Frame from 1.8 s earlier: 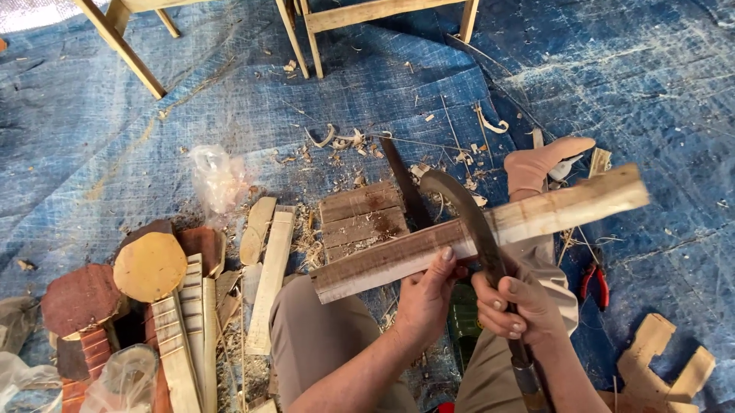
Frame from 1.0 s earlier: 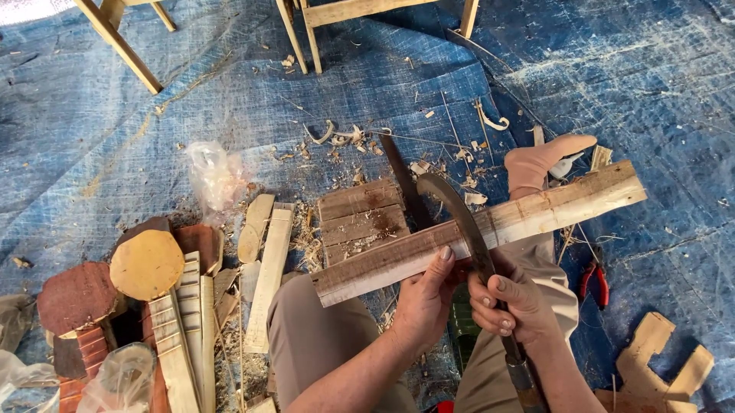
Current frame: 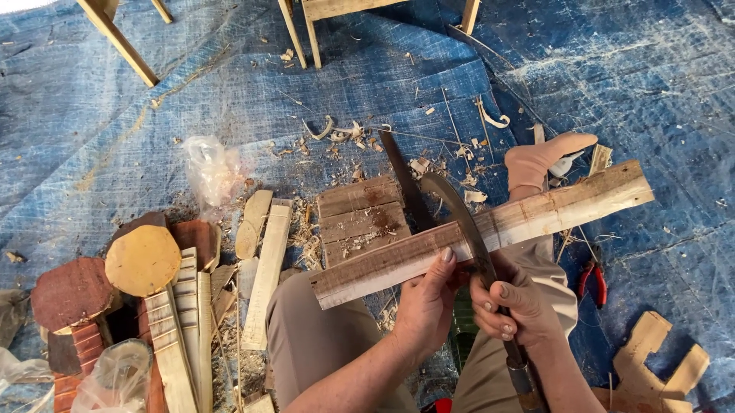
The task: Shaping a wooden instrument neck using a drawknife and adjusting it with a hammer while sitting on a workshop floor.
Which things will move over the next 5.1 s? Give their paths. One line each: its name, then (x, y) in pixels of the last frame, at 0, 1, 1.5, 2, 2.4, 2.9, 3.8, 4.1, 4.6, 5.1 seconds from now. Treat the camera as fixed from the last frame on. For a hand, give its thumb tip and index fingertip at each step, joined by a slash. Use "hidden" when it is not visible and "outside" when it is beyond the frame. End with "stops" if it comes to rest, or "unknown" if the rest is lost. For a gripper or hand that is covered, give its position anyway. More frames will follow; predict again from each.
curved hook-bladed knife: (489, 278) (482, 277) (484, 281) (485, 280) (484, 279) (479, 280) (474, 280) (479, 277) (459, 291) (459, 291)
left hand: (449, 257)/(465, 261) (443, 257)/(449, 259) (432, 251)/(451, 257) (443, 263)/(460, 268) (438, 259)/(454, 270) (437, 264)/(453, 274) (437, 265)/(450, 274) (442, 267)/(457, 270) (428, 271)/(433, 297) (437, 273)/(450, 284)
right hand: (498, 287)/(470, 251) (494, 292)/(468, 255) (500, 299)/(476, 257) (498, 291)/(475, 266) (502, 291)/(473, 271) (495, 288)/(469, 271) (491, 289)/(462, 270) (496, 281)/(475, 286) (467, 317)/(452, 252) (467, 315)/(455, 267)

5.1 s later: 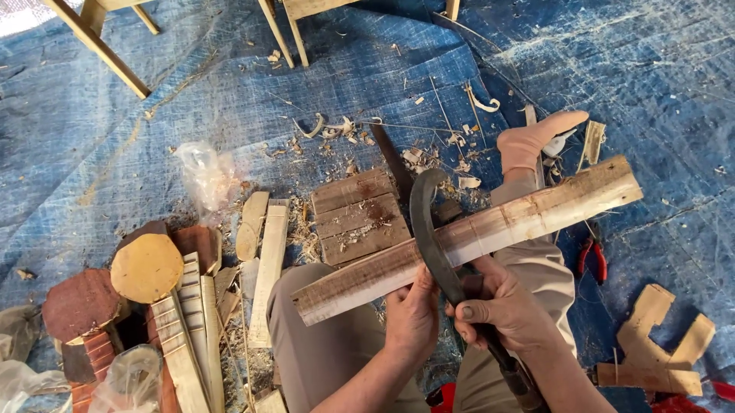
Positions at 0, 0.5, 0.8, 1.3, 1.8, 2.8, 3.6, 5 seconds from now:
long wooden instrument neck: (466, 240) (467, 241) (465, 243) (468, 244) (456, 247) (464, 241) (450, 245) (450, 249)
curved hook-bladed knife: (451, 287) (454, 285) (453, 284) (454, 283) (451, 281) (491, 274) stops
left hand: (429, 270)/(442, 279) (433, 273)/(447, 281) (433, 274)/(449, 276) (434, 276)/(449, 273) (429, 274)/(447, 285) (446, 267)/(452, 267) (433, 257)/(452, 255) (436, 263)/(449, 268)
right hand: (460, 311)/(447, 262) (463, 310)/(449, 266) (463, 310)/(448, 263) (465, 309)/(452, 273) (453, 302)/(458, 276) (504, 269)/(489, 281) (493, 286)/(463, 263) (497, 286)/(464, 252)

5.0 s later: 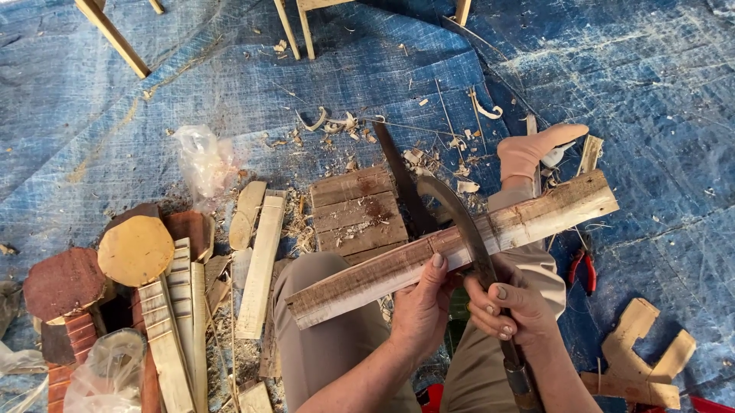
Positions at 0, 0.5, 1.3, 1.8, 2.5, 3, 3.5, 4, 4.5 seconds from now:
long wooden instrument neck: (451, 249) (450, 252) (433, 266) (409, 239) (389, 257) (385, 255) (378, 249) (364, 247) (380, 225)
curved hook-bladed knife: (487, 278) (486, 278) (482, 276) (514, 270) (508, 278) (520, 275) (525, 275) (515, 289) (518, 270)
left hand: (438, 262)/(450, 268) (444, 268)/(453, 267) (451, 273)/(459, 286) (410, 251)/(418, 243) (425, 251)/(440, 254) (426, 255)/(439, 257) (412, 253)/(427, 255) (431, 236)/(441, 239) (421, 220)/(424, 212)
right hand: (497, 287)/(466, 253) (499, 293)/(469, 263) (490, 281)/(478, 282) (534, 281)/(488, 229) (526, 283)/(485, 239) (540, 276)/(498, 230) (548, 274)/(508, 240) (517, 274)/(492, 228) (526, 283)/(505, 270)

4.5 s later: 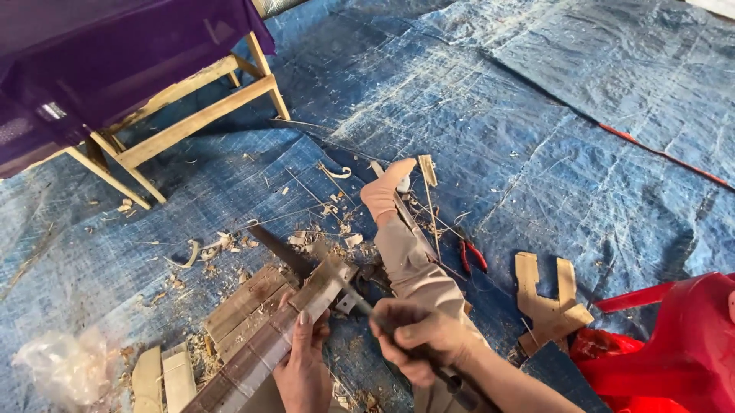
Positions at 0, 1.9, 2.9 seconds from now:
long wooden instrument neck: (266, 348) outside outside
curved hook-bladed knife: (390, 326) outside (378, 365)
left hand: (302, 320)/(306, 309) (246, 377)/(261, 357) (287, 405)/(271, 386)
right hand: (399, 335)/(382, 330) outside/(315, 410) (365, 357)/(365, 364)

